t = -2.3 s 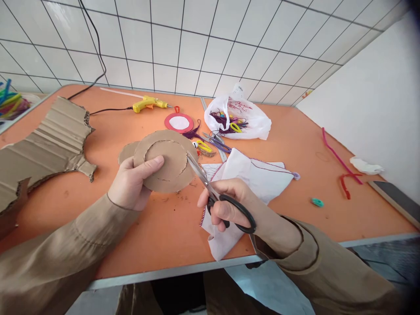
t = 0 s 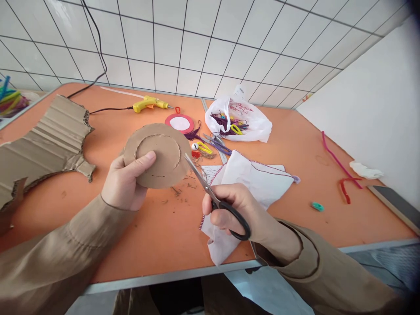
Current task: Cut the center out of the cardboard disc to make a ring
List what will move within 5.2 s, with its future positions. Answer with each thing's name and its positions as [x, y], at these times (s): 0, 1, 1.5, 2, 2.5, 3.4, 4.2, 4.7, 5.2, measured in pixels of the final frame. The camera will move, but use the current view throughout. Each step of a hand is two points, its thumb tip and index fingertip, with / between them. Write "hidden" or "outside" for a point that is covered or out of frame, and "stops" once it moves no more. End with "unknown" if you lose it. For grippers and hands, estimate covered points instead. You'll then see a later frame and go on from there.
cardboard disc cut into a ring: [157, 156] [169, 168] [168, 168] [167, 168] [167, 168] [175, 173] [192, 170] [188, 174] [190, 174]
black-handled scissors: [213, 197] [218, 195] [216, 194] [216, 193] [214, 197] [229, 174] [233, 165] [229, 171] [230, 169]
left hand: [162, 150]/[157, 142] [172, 160]/[172, 156] [174, 161]/[173, 156] [172, 161]/[171, 155] [168, 158]/[166, 156] [179, 166]/[177, 162] [192, 187]/[194, 175] [183, 187]/[181, 180] [172, 159]/[184, 171]
right hand: [205, 222]/[211, 218] [216, 214]/[210, 214] [205, 215]/[211, 214] [203, 216]/[215, 214] [223, 223]/[206, 217] [212, 181]/[212, 178] [213, 172]/[213, 174] [211, 181]/[217, 187] [211, 179]/[217, 185]

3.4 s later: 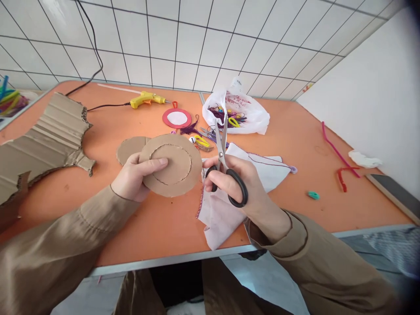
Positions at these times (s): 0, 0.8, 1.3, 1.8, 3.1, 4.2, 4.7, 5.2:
cardboard disc cut into a ring: [171, 164] [188, 161] [183, 165] [185, 165] [187, 151] [180, 167] [173, 180] [209, 149]
black-handled scissors: [222, 164] [226, 155] [222, 161] [223, 159] [222, 160] [220, 162] [213, 166] [253, 153]
small round cardboard cutout: hidden hidden hidden [185, 163] [190, 148] hidden [183, 172] [163, 154]
left hand: [174, 157]/[173, 154] [187, 177]/[189, 166] [179, 178]/[177, 172] [167, 151]/[180, 163] [176, 167]/[173, 168] unknown
right hand: [205, 171]/[207, 169] [207, 162]/[207, 165] [205, 171]/[212, 177] [206, 169]/[211, 175] [201, 164]/[202, 168] [204, 163]/[210, 175] [195, 173]/[198, 183] [232, 152]/[235, 163]

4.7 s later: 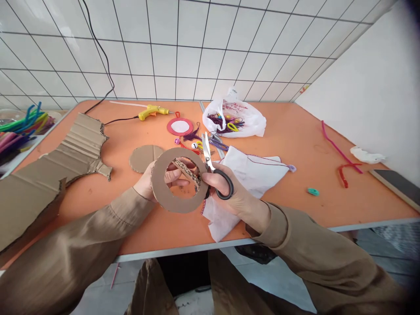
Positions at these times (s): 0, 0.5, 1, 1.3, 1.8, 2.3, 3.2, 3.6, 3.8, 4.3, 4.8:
cardboard disc cut into a ring: [179, 180] [207, 153] [227, 134] [213, 143] [192, 163] [188, 170] [203, 174] [212, 197] [205, 165] [199, 153] [205, 162]
black-handled scissors: [212, 167] [243, 155] [261, 145] [250, 147] [227, 158] [220, 161] [242, 155] [240, 154] [235, 148] [216, 192] [210, 195]
small round cardboard cutout: [187, 172] [170, 159] [188, 172] [182, 173] stops
left hand: [183, 171]/[188, 164] [176, 163]/[167, 158] [184, 169]/[184, 159] [171, 146]/[178, 156] [184, 162]/[178, 170] [176, 155]/[180, 167] [184, 174]/[189, 154] [191, 178]/[194, 182] [185, 170]/[180, 172] [177, 164]/[171, 162] [185, 171]/[174, 167]
right hand: [197, 173]/[200, 182] [227, 155]/[230, 163] [246, 142]/[246, 151] [231, 147]/[233, 155] [211, 166]/[217, 171] [206, 170]/[214, 177] [217, 169]/[218, 164] [212, 173]/[214, 164] [214, 159]/[210, 161] [192, 203]/[189, 185] [191, 196]/[185, 178]

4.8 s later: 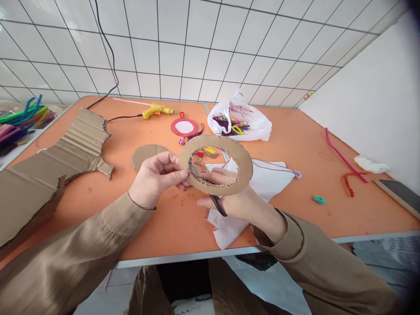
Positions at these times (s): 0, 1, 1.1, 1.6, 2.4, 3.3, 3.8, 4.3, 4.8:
cardboard disc cut into a ring: [215, 164] [178, 130] [184, 134] [187, 135] [184, 136] [185, 135] [205, 155] [198, 159] [198, 154]
black-handled scissors: [217, 199] [210, 187] [208, 185] [211, 179] [238, 163] [234, 160] [217, 169] [205, 175] [203, 171]
left hand: [194, 173]/[181, 168] [174, 152]/[160, 149] [175, 153]/[161, 150] [177, 153]/[166, 151] [173, 149]/[161, 152] [186, 166]/[180, 167] [185, 167]/[180, 167] [182, 164]/[178, 161] [180, 164]/[179, 159]
right hand: [196, 200]/[190, 180] [196, 202]/[211, 197] [196, 199]/[213, 197] [198, 197]/[211, 193] [225, 168]/[218, 167] [214, 167]/[212, 167] unknown

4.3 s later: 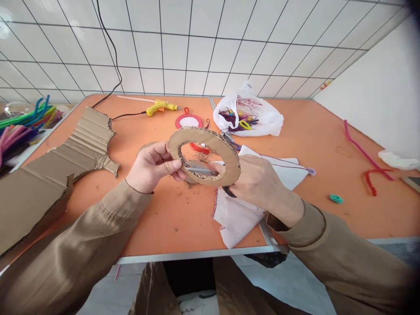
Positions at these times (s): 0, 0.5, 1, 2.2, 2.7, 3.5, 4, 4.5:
cardboard disc cut into a ring: [204, 157] [205, 152] [204, 158] [213, 167] [204, 152] [159, 111] [153, 105] [197, 139]
black-handled scissors: [211, 173] [209, 168] [209, 167] hidden [210, 163] [179, 191] [194, 171] [231, 159]
left hand: [187, 163]/[184, 159] [185, 163]/[184, 158] [188, 164]/[186, 161] [189, 167]/[196, 162] [184, 159]/[183, 158] [149, 136]/[150, 131] [149, 130]/[142, 135] [184, 152]/[178, 150]
right hand: [225, 170]/[218, 174] [226, 164]/[221, 172] [219, 164]/[210, 160] unknown

